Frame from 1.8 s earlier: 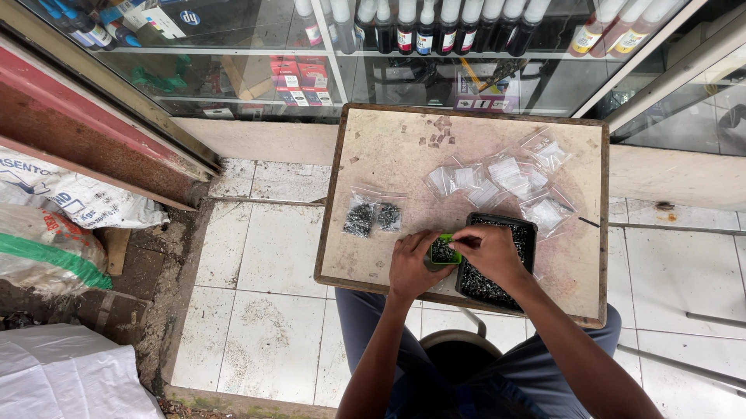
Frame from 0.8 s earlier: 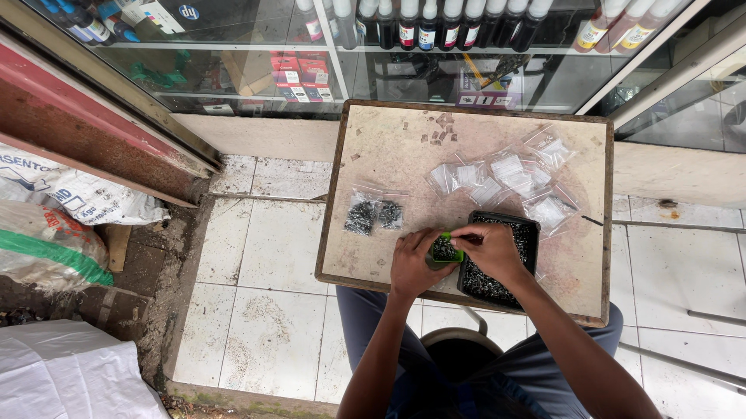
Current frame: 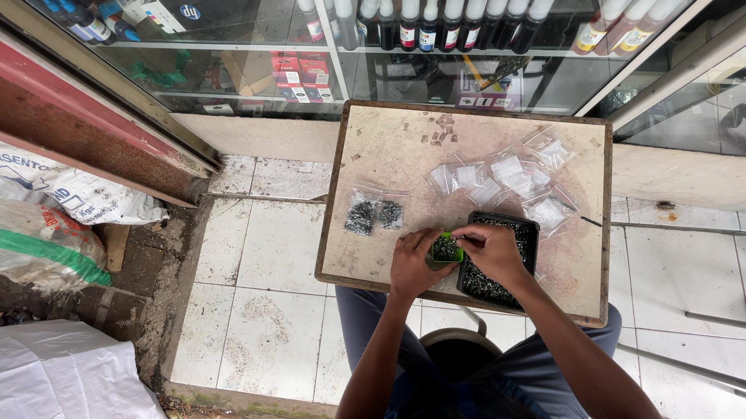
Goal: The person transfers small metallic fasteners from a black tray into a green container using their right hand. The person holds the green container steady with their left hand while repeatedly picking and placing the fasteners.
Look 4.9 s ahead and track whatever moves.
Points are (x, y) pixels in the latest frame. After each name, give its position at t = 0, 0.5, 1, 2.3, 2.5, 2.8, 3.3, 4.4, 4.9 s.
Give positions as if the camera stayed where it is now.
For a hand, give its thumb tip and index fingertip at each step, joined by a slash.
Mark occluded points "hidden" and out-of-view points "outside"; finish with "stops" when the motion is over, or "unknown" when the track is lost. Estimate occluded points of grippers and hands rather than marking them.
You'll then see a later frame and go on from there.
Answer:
handful of small metal fasteners: hidden hidden hidden hidden hidden hidden (518, 271) (491, 246) hidden
right hand: (461, 242)/(452, 232) (463, 241)/(453, 233) (466, 240)/(452, 232) (499, 259)/(486, 246) (489, 278)/(482, 267) (505, 283)/(501, 265) (502, 268)/(499, 261) (494, 242)/(477, 240) (451, 238)/(448, 231)

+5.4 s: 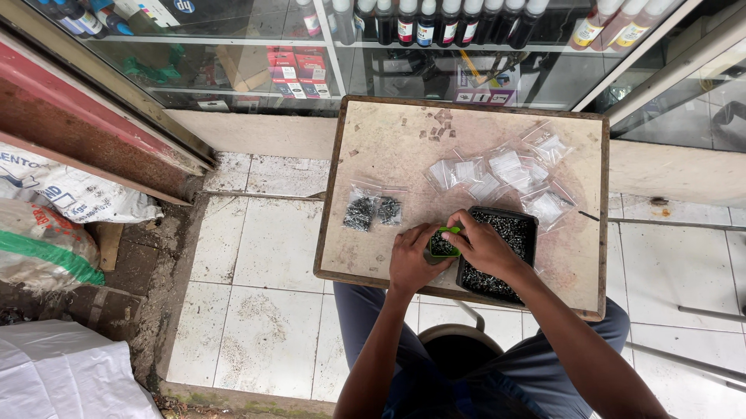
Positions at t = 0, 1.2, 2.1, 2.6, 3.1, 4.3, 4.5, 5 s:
right hand: (450, 230)/(449, 224) (450, 229)/(448, 226) (440, 237)/(445, 232) (441, 239)/(449, 230) (459, 233)/(459, 233) (434, 243)/(441, 231) (454, 236)/(449, 227) (454, 228)/(447, 217)

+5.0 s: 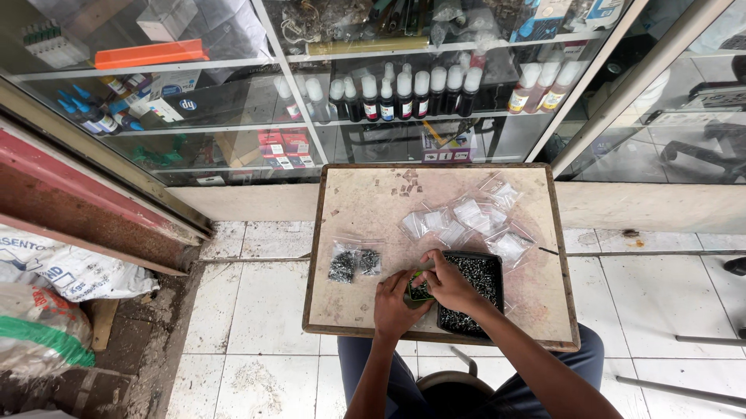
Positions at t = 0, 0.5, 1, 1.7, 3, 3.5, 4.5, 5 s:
right hand: (427, 273)/(419, 264) (421, 278)/(413, 264) (430, 271)/(417, 263) (427, 273)/(417, 257) (433, 275)/(420, 259) (430, 282)/(435, 282) (437, 284)/(433, 278) (472, 306)/(462, 297)

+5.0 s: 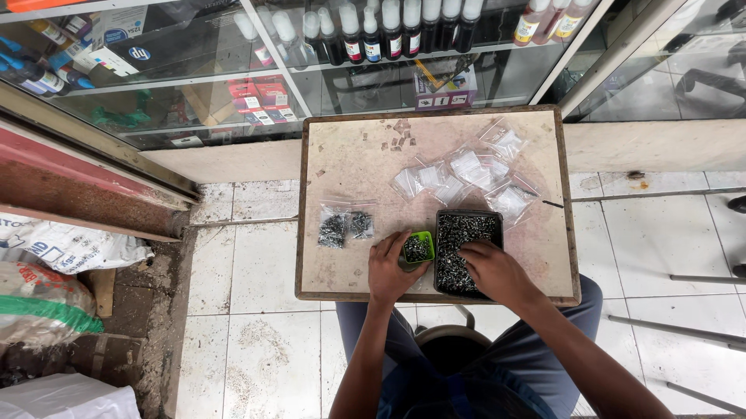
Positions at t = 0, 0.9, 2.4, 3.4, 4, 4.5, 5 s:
handful of small metal fasteners: hidden hidden (462, 251) hidden hidden hidden (423, 232)
right hand: (469, 264)/(458, 256) (466, 286)/(459, 258) (461, 244)/(450, 247) (416, 229)/(416, 235) (414, 235)/(413, 231) stops

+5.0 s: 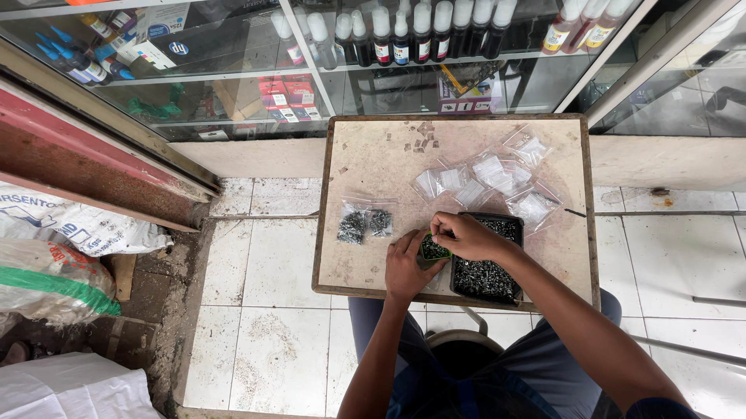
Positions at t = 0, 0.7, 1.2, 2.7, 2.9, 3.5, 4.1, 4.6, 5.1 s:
handful of small metal fasteners: (444, 233) (443, 228) hidden hidden hidden hidden hidden (499, 238) (490, 239)
right hand: (437, 238)/(435, 235) (444, 237)/(435, 226) (444, 231)/(433, 223) (434, 235)/(435, 225) (445, 233)/(439, 224) (439, 232)/(439, 225) (445, 223)/(447, 213) (499, 236)/(500, 216) (490, 233)/(497, 216)

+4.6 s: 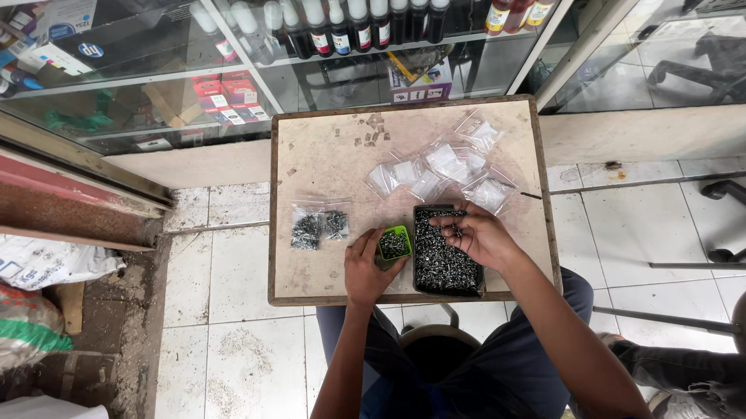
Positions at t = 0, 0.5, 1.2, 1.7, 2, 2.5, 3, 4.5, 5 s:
handful of small metal fasteners: (457, 230) (449, 232) (412, 230) hidden hidden hidden hidden (413, 217) hidden
right hand: (457, 228)/(456, 207) (447, 226)/(453, 208) (414, 228)/(408, 211) (408, 218)/(388, 208) (391, 221)/(384, 219) (387, 237)/(392, 246) (386, 229)/(386, 241) (388, 221)/(398, 223) (415, 228)/(396, 221)

